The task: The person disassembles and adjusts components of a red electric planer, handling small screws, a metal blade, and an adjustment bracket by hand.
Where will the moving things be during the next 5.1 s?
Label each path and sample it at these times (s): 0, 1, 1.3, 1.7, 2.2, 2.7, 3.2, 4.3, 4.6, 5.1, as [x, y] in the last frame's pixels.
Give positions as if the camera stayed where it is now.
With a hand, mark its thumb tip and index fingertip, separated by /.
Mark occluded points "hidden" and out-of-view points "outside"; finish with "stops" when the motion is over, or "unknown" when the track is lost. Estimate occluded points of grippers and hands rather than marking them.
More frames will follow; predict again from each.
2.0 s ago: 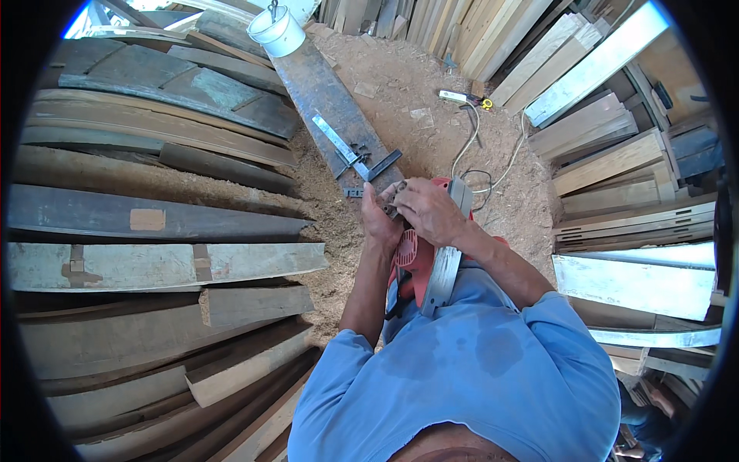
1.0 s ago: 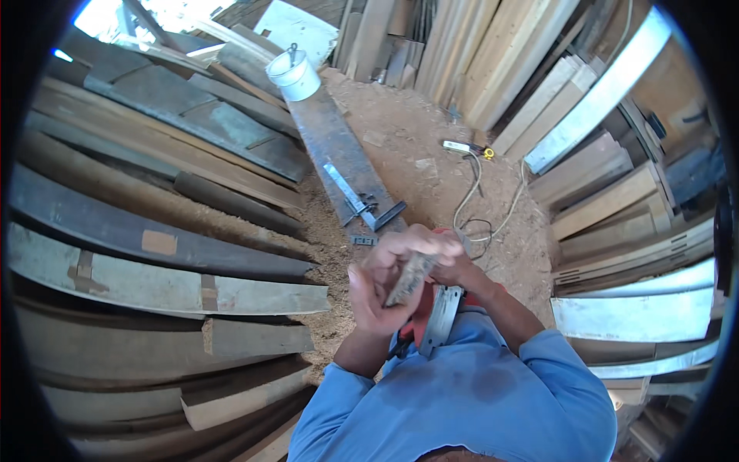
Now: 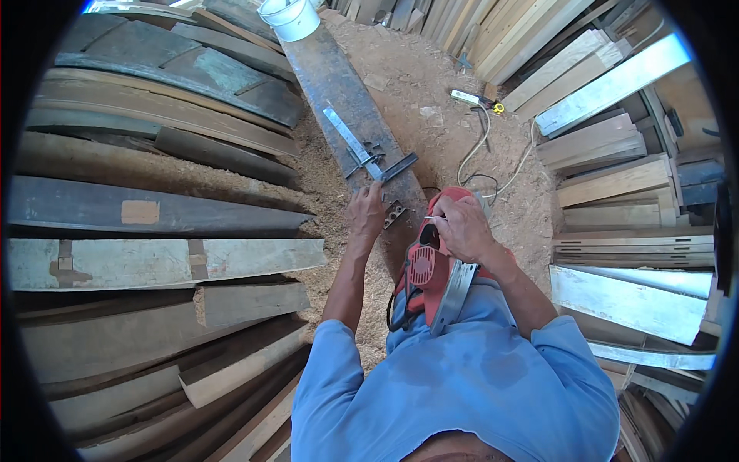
metal blade clamp plate: [394, 214] [406, 185] [435, 184] [439, 201] [435, 194] [438, 195] [438, 195] [431, 189] [434, 189] [408, 179]
thin wooden stick: [434, 218] [435, 221] [455, 197] [446, 187] [455, 183] hidden hidden [442, 211] [435, 213] [426, 231]
left hand: [382, 198]/[379, 188] [400, 196]/[406, 173] [429, 187]/[440, 183] [434, 181]/[454, 192] [423, 172]/[446, 165] [428, 177]/[450, 184] [427, 177]/[450, 188] [418, 173]/[446, 173] [421, 175]/[450, 176] [387, 169]/[408, 161]
right hand: [437, 219]/[439, 214] [441, 222]/[444, 218] [460, 203]/[461, 200] [451, 193]/[452, 191] [462, 186]/[464, 183] [452, 190]/[456, 191] [460, 192]/[463, 192] [450, 214]/[454, 212] [442, 216]/[446, 212] [431, 231]/[436, 224]

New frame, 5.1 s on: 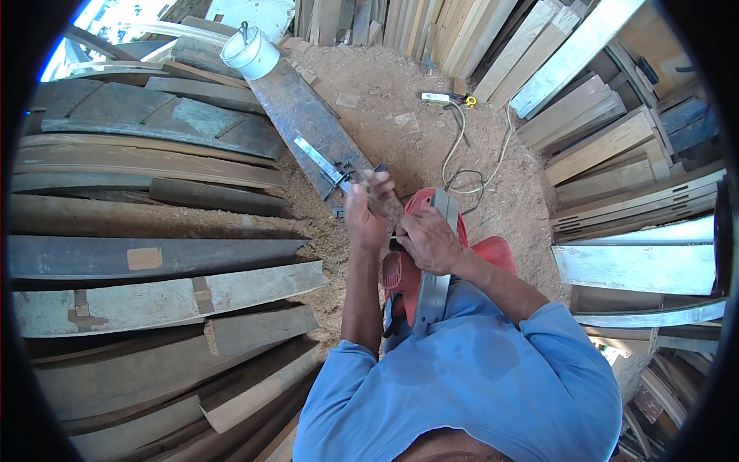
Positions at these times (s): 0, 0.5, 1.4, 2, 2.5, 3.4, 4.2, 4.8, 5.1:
metal blade clamp plate: [372, 192] [356, 223] [372, 246] [357, 218] [383, 216] [391, 216] [387, 210] [385, 232] [384, 239]
thin wooden stick: [397, 237] [403, 236] [402, 243] [397, 240] [398, 203] hidden [411, 190] [404, 206] hidden
left hand: [349, 186]/[368, 175] [345, 215]/[350, 217] [356, 244]/[351, 248] [347, 204]/[354, 196] [363, 198]/[386, 184] [373, 196]/[392, 184] [370, 197]/[387, 181] [379, 224]/[372, 218] [382, 219]/[378, 209]
right hand: [402, 237]/[405, 229] [409, 240]/[411, 232] [408, 243]/[412, 236] [406, 242]/[411, 235] [404, 206]/[406, 203] [402, 232]/[403, 227] [419, 200]/[418, 195] [413, 212]/[413, 209] [429, 198]/[424, 196]

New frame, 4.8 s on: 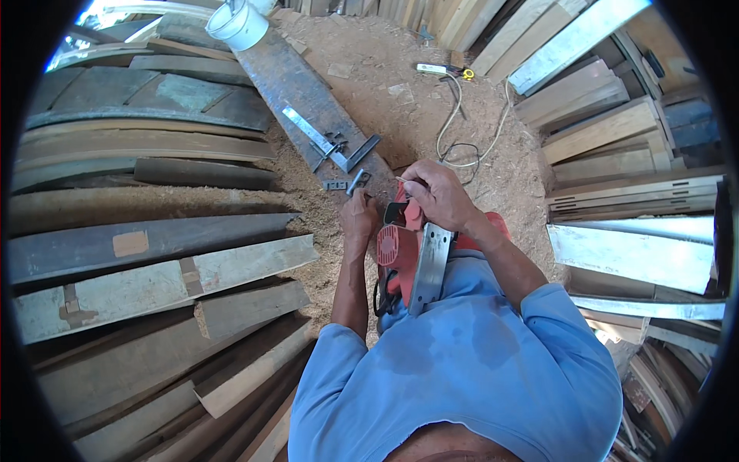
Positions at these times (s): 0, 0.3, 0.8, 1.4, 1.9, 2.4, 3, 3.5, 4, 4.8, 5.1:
red electric planer: [416, 247] [421, 245] [428, 242] [433, 242] [431, 244] [431, 241] [427, 241] [424, 243] [421, 238] [417, 236] [392, 243]
thin metal planer blade: hidden hidden hidden hidden hidden [438, 208] [435, 201] [409, 185] [341, 180] [361, 205] [361, 205]
left hand: [372, 197]/[365, 191] [375, 193]/[372, 182] [414, 213]/[417, 203] [428, 206]/[428, 198] [425, 205]/[424, 197] [430, 210]/[423, 205] [409, 199]/[409, 198] [395, 195]/[396, 194] [340, 188]/[337, 187] [403, 237]/[385, 195] [366, 252]/[360, 213]
right hand: [410, 186]/[410, 182] [427, 171]/[422, 169] [446, 222]/[449, 226] [440, 214]/[448, 221] [439, 212]/[445, 225] [437, 213]/[440, 221] [445, 205]/[443, 207] [442, 189]/[439, 177] [431, 178]/[445, 174] [448, 165]/[445, 172] [419, 185]/[412, 199]

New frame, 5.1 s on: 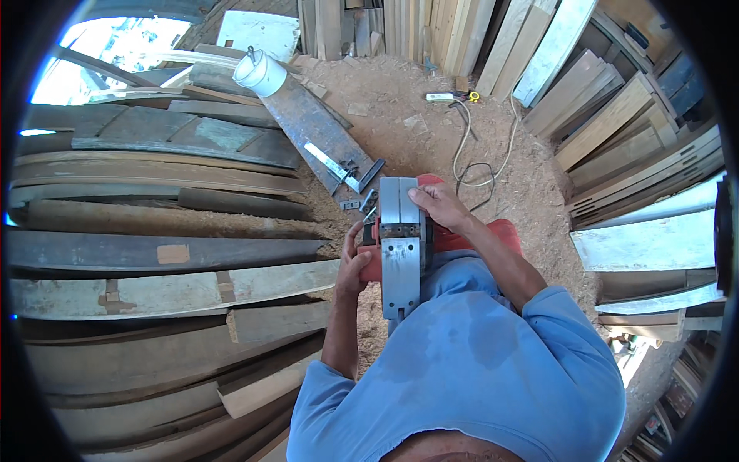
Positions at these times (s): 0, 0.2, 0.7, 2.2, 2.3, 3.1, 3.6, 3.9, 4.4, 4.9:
red electric planer: [396, 247] [392, 253] [348, 190] [411, 236] [412, 237] [402, 231] [412, 212] [412, 206] [410, 221] [415, 225]
thin wooden stick: hidden hidden hidden [487, 185] [486, 185] hidden hidden hidden hidden [437, 212]
left hand: [370, 254]/[367, 224] [363, 261]/[368, 240] [313, 225]/[327, 194] [350, 261]/[364, 198] [350, 263]/[362, 198] [383, 223]/[375, 204] [397, 184]/[397, 181] [396, 179]/[399, 178] [395, 198]/[397, 189] [402, 208]/[396, 196]
right hand: [413, 192]/[411, 207] [411, 200]/[412, 214] [439, 274]/[425, 278] [507, 181]/[489, 175] [506, 181]/[487, 174] [445, 195]/[421, 189] [449, 192]/[441, 197] [446, 187]/[444, 194] [448, 207]/[445, 204] [448, 219]/[442, 209]

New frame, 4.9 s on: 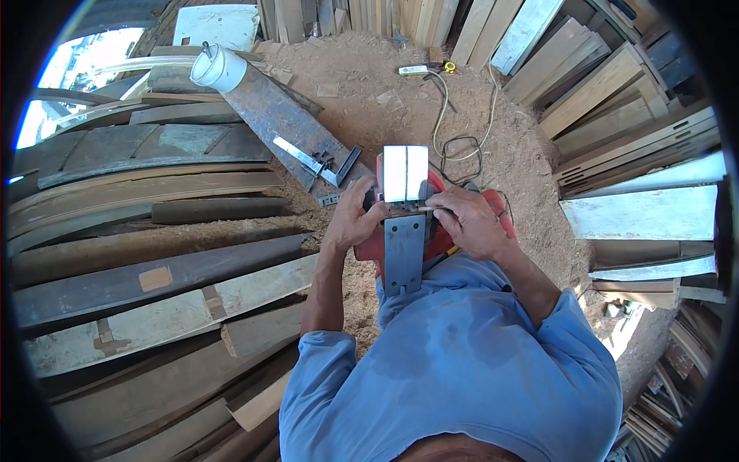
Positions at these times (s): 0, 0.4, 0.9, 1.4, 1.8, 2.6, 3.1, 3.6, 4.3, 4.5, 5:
red electric planer: [402, 222] [404, 222] [401, 220] [401, 218] [398, 217] [400, 218] [398, 219] [400, 217] [399, 212] [396, 212] [396, 202]
thin wooden stick: [425, 208] [427, 211] [389, 215] [425, 209] [422, 206] [432, 199] [395, 210] [405, 193] [409, 222] [412, 232] [436, 147]
left hand: [385, 206]/[377, 192] [385, 205]/[377, 193] [382, 201]/[379, 186] [382, 203]/[376, 189] [376, 198]/[367, 187] [382, 203]/[370, 190] [381, 200]/[371, 185] [365, 182]/[371, 194] [377, 188]/[375, 186] [366, 195]/[365, 182] [364, 208]/[368, 183]
right hand: [438, 215]/[431, 204] [437, 215]/[436, 208] [398, 221]/[394, 215] [434, 211]/[434, 206] [432, 208]/[424, 198] [442, 197]/[439, 191] [409, 212]/[403, 207] [415, 195]/[414, 192] [422, 222]/[417, 217] [424, 234]/[418, 232] [444, 152]/[442, 147]

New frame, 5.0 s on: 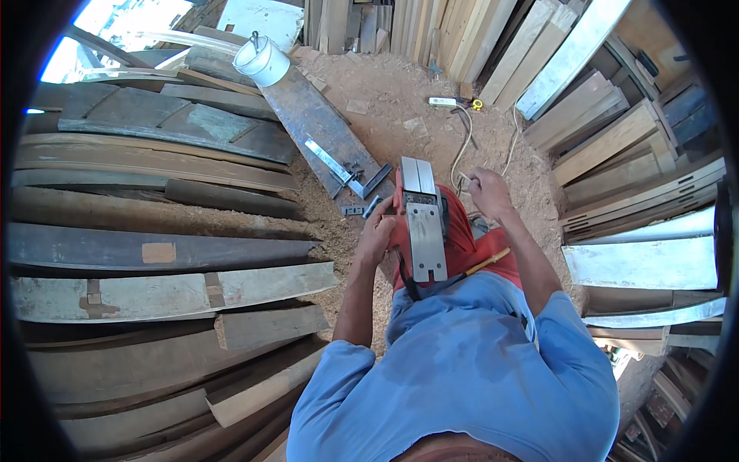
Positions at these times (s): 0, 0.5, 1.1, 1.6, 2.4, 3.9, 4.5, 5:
T-handle socket wrench: [345, 184] [345, 184] [345, 184] [345, 184] [345, 184] [335, 154] stops
left hand: [391, 222]/[397, 199] [394, 232]/[394, 205] [393, 228]/[394, 205] [391, 215]/[390, 195] [346, 184]/[344, 179] [355, 169]/[352, 167] [382, 193]/[377, 184] [379, 201]/[374, 189]
right hand: [472, 182]/[470, 177] [432, 159]/[433, 153] [421, 150]/[417, 155] [413, 176]/[422, 171] stops

